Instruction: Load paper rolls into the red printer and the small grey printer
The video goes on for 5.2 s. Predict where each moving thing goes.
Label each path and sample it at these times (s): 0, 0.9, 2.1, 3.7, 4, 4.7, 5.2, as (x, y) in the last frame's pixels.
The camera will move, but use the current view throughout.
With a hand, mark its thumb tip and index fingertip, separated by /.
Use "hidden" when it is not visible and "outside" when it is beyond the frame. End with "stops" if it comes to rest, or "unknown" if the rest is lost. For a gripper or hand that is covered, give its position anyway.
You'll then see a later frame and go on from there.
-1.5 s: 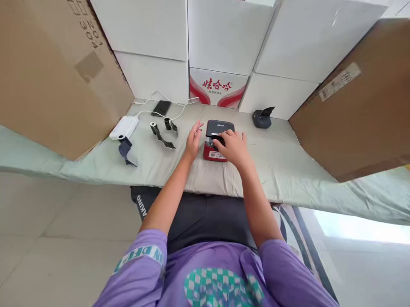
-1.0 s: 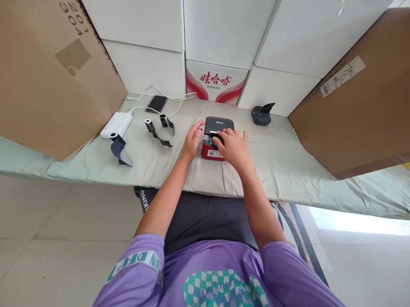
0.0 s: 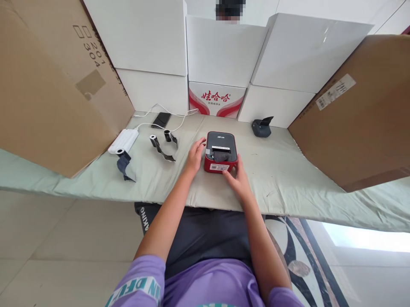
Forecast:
red printer with black lid: (220, 152) (275, 148) (280, 147) stops
small grey printer: (261, 129) (261, 129) (261, 129) (259, 125) (255, 127) (221, 145) (220, 147)
left hand: (202, 143)/(205, 138) (263, 141)/(258, 134) unknown
right hand: (223, 169)/(235, 152) (272, 158)/(281, 152) (267, 118)/(269, 113) (252, 130)/(256, 126) (252, 133)/(263, 129) (215, 152)/(229, 142) (214, 149)/(227, 142)

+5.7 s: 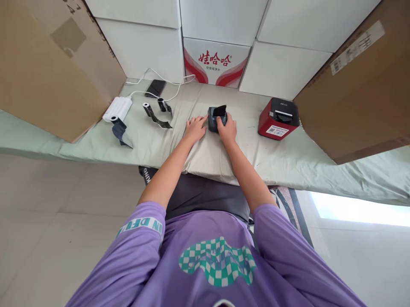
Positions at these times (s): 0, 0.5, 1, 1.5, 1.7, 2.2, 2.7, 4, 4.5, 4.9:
right hand: (218, 117)/(225, 113) (220, 118)/(224, 113) (222, 119)/(225, 112) (223, 119)/(226, 113) (224, 120)/(226, 113) (224, 119)/(226, 113) (228, 112)/(226, 105) unknown

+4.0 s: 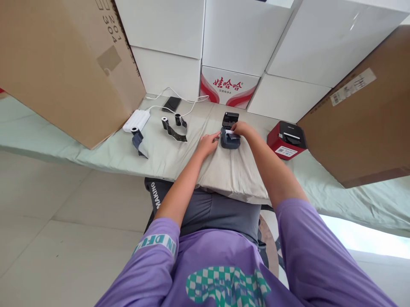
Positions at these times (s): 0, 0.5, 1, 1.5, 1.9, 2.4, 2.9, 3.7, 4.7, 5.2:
black paper roll with long tail: (169, 128) (169, 128) (169, 128) (169, 128) (169, 128) (170, 128) (184, 124) (228, 133) (231, 129) (231, 134)
white paper roll with dark tail: hidden (232, 126) (231, 124) (219, 107) (158, 128) (154, 132) stops

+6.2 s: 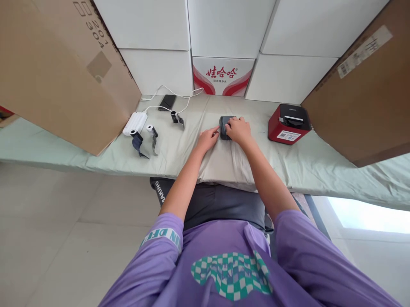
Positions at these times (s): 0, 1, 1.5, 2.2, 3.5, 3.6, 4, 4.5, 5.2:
red printer with black lid: (289, 125) (289, 125) (289, 125) (289, 126) (222, 129) (222, 130) (221, 129) (221, 129) (226, 127)
small grey printer: (226, 127) (227, 123) (260, 104) (260, 107) stops
white paper roll with dark tail: hidden hidden hidden hidden hidden hidden hidden (222, 127) (220, 112)
left hand: (218, 134)/(220, 127) (216, 134)/(218, 127) (217, 135)/(220, 130) (261, 135)/(260, 126) (211, 129)/(215, 123) (211, 129)/(214, 122) (210, 129)/(211, 125) (211, 118)/(211, 115) (209, 101)/(210, 101)
right hand: (227, 126)/(227, 127) (221, 133)/(235, 125) (251, 111)/(268, 106) (306, 135)/(309, 133) (233, 129)/(231, 123) (233, 129)/(231, 123) (233, 131)/(231, 126) stops

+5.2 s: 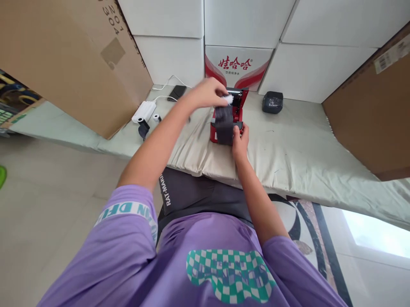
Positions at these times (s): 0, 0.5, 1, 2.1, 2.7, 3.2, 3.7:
black paper roll with short tail: (182, 109) (182, 109) (188, 108) (227, 118) (230, 116) hidden hidden
white paper roll with dark tail: (225, 104) (175, 122) stops
left hand: (216, 92)/(217, 92) (179, 127)/(175, 118) (185, 109)/(183, 102) (229, 118)/(230, 123) (229, 113)/(231, 109) (221, 120)/(229, 115) (219, 120)/(226, 104)
right hand: (236, 126)/(238, 122) (236, 125)/(238, 122) (235, 126)/(238, 122) (235, 126)/(238, 122) (234, 126)/(238, 122) (234, 126)/(237, 122) (238, 113)/(239, 108)

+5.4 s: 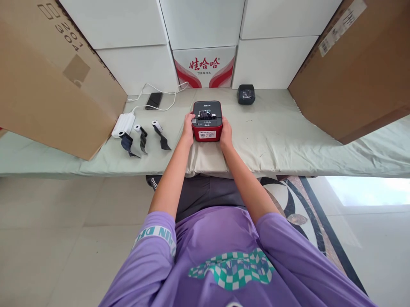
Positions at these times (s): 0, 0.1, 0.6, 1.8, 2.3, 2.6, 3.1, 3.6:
red printer with black lid: (207, 121) (207, 121) (207, 121) (207, 122) (218, 118) (268, 106) (270, 104) (254, 107)
right hand: (224, 114)/(216, 115) (224, 116)/(217, 115) (225, 115)/(217, 115) (219, 114)/(218, 111) (221, 122)/(228, 110) (273, 111)/(275, 103) (283, 109)/(285, 102) (231, 78)/(243, 79)

